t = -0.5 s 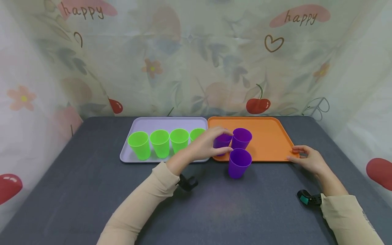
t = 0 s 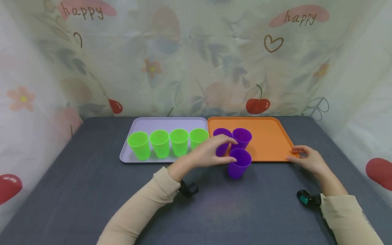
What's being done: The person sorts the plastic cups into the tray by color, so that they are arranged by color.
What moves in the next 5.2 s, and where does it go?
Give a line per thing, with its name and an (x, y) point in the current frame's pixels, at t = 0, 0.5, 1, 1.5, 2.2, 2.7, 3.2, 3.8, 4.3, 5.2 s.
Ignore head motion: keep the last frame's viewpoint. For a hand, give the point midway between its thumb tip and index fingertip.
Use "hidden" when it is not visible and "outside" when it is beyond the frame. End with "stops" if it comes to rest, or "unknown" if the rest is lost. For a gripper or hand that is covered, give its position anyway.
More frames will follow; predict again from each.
purple plastic cup: (239, 164) (239, 164) (239, 164) (240, 164) (239, 163) (240, 161) (241, 160) (243, 158) (246, 156) (258, 152)
left hand: (234, 152) (238, 156) (239, 158) (240, 158) (241, 157) (241, 156) (243, 155) (245, 153) (248, 151) (258, 149)

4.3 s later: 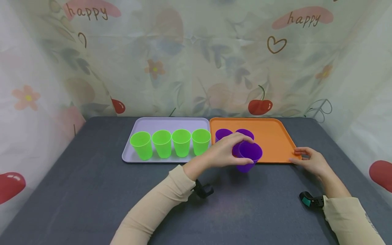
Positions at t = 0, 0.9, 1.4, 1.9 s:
purple plastic cup: (249, 157) (260, 153) (265, 146) hidden
left hand: (250, 152) (260, 150) (265, 142) unknown

